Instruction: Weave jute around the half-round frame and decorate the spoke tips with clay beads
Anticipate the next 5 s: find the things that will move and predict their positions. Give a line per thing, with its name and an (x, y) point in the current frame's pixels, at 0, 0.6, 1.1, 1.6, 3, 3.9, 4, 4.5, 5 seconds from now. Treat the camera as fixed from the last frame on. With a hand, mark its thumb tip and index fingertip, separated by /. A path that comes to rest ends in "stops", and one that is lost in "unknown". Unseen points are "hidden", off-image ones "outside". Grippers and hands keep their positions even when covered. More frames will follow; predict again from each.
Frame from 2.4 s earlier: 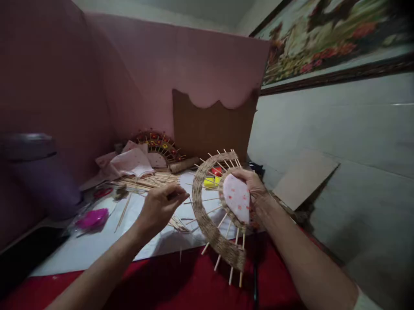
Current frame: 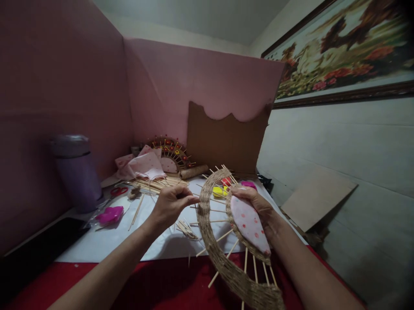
half-round jute and stick fan frame: (230, 232) (233, 229) (232, 234) (232, 239) (231, 239) (233, 242) (232, 243) (231, 245) (230, 247)
left hand: (199, 198)/(193, 203) (200, 198)/(198, 202) (201, 201)/(185, 209) (200, 197)/(186, 208) (199, 196)/(189, 204) (198, 209)/(190, 213) (197, 205)/(187, 210) (194, 197)/(180, 205) (199, 202)/(193, 208)
right hand: (231, 191)/(232, 193) (235, 188)/(232, 188) (232, 194)/(235, 195) (227, 197)/(224, 195) (227, 202)/(223, 197) (230, 207)/(224, 203) (228, 209)/(222, 205) (225, 211)/(219, 206) (223, 214)/(220, 210)

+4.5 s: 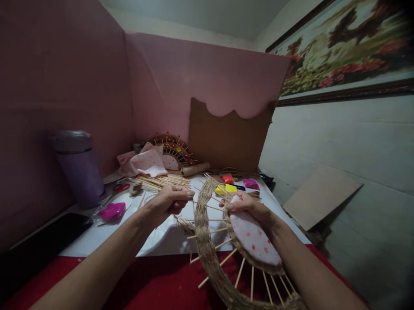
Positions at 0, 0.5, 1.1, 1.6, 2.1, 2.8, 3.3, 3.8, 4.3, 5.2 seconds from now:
half-round jute and stick fan frame: (233, 242) (232, 244) (228, 247) (227, 243) (225, 246) (223, 250) (222, 253) (224, 249) (221, 253) (221, 249)
left hand: (196, 194)/(182, 202) (201, 199)/(194, 205) (196, 193)/(189, 195) (196, 190)/(186, 199) (193, 196)/(182, 201) (193, 189)/(177, 197) (196, 195)/(187, 202) (194, 196)/(188, 204) (193, 193)/(189, 196) (191, 180)/(185, 191)
right hand: (227, 208)/(222, 204) (225, 211)/(222, 207) (223, 221)/(218, 214) (225, 216)/(220, 208) (221, 225)/(215, 219) (219, 229)/(214, 223) (217, 231)/(213, 225) (218, 227)/(213, 221) (217, 232)/(213, 227) (217, 231)/(212, 224)

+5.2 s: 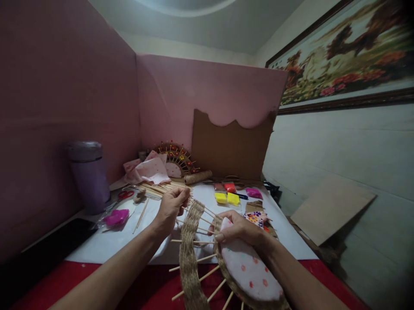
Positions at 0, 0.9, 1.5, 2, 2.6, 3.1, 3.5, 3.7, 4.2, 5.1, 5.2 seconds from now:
loose jute twine strand: (179, 222) (182, 217) (180, 220) (178, 224) (176, 226) (175, 224) (174, 224) (172, 223) (173, 215) (175, 220) (175, 219)
left hand: (193, 188)/(187, 200) (192, 193)/(189, 203) (193, 194)/(189, 201) (198, 205)/(192, 210) (192, 207)/(194, 199) (194, 205)/(198, 202) (194, 204)/(194, 205) (191, 206)/(186, 206) (195, 199)/(198, 201) (190, 205)/(193, 209) (190, 203)/(192, 207)
right hand: (218, 241)/(212, 234) (216, 243)/(214, 235) (216, 244)/(212, 237) (215, 243)/(211, 236) (219, 234)/(214, 227) (220, 236)/(212, 228) (219, 242)/(211, 233) (218, 247)/(209, 238) (215, 252)/(208, 243) (215, 243)/(210, 236) (215, 243)/(211, 235)

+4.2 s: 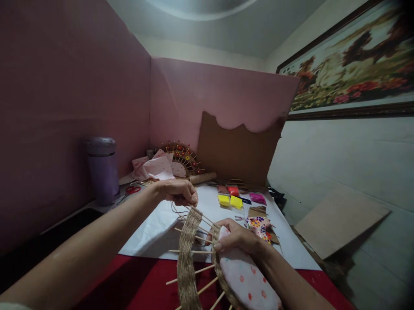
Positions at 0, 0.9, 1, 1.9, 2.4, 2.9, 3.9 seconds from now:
half-round jute and stick fan frame: (219, 265) (219, 259) (219, 258) (220, 252) (217, 251) stops
loose jute twine strand: (177, 212) (179, 216) (179, 216) (178, 229) (175, 232) stops
left hand: (199, 198)/(202, 200) (195, 203)/(197, 207) (195, 202)/(196, 206) (194, 205)/(193, 203) (193, 209)/(194, 204) (192, 210)/(194, 201) (195, 210)/(199, 205)
right hand: (216, 250)/(209, 241) (217, 241)/(212, 235) (217, 242)/(213, 234) (222, 240)/(213, 231) (218, 238)/(211, 229) (217, 238)/(209, 230) (216, 231)/(211, 225)

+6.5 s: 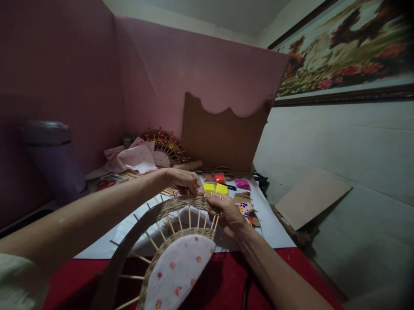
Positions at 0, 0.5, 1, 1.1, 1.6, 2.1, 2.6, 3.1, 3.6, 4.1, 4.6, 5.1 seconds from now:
half-round jute and stick fan frame: (168, 247) (169, 240) (182, 205) (180, 204) (150, 226) (143, 239) (140, 237) (132, 239) (138, 233) (139, 222) (149, 244) (146, 253)
loose jute twine strand: (189, 193) hidden hidden hidden hidden (173, 204) stops
right hand: (205, 196)/(206, 200) (210, 194)/(213, 194) (220, 188)/(225, 186) (220, 188)/(223, 187) (203, 203)/(204, 204) (199, 225)/(204, 228) (199, 223)/(202, 225) (202, 223)/(200, 218) (198, 212)/(201, 213) (198, 217)/(200, 216) (205, 244)/(210, 244) (222, 264)/(207, 250)

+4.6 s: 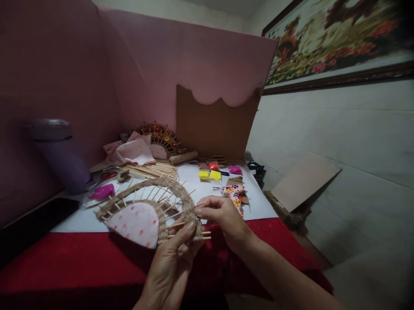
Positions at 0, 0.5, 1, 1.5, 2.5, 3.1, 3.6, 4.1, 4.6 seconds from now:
half-round jute and stick fan frame: (149, 214) (146, 218) (138, 221) (134, 222) hidden (132, 199) (130, 203) (126, 201) (126, 201)
small dark thread snips: (223, 173) (223, 173) (223, 173) (223, 173) (219, 170) (231, 155) (203, 225) (198, 223) (191, 224)
loose jute twine strand: (173, 198) (173, 198) (191, 206) (191, 205) (181, 194) stops
left hand: (196, 224)/(189, 214) (192, 233)/(185, 221) (184, 238)/(178, 230) (182, 240)/(179, 230) unknown
right hand: (194, 212)/(199, 213) (205, 222)/(194, 215) (198, 227)/(200, 233) (197, 224)/(196, 230) (221, 171)/(219, 170) (233, 162)/(235, 162) (209, 227)/(203, 236) (197, 222)/(199, 232) (192, 220)/(195, 234)

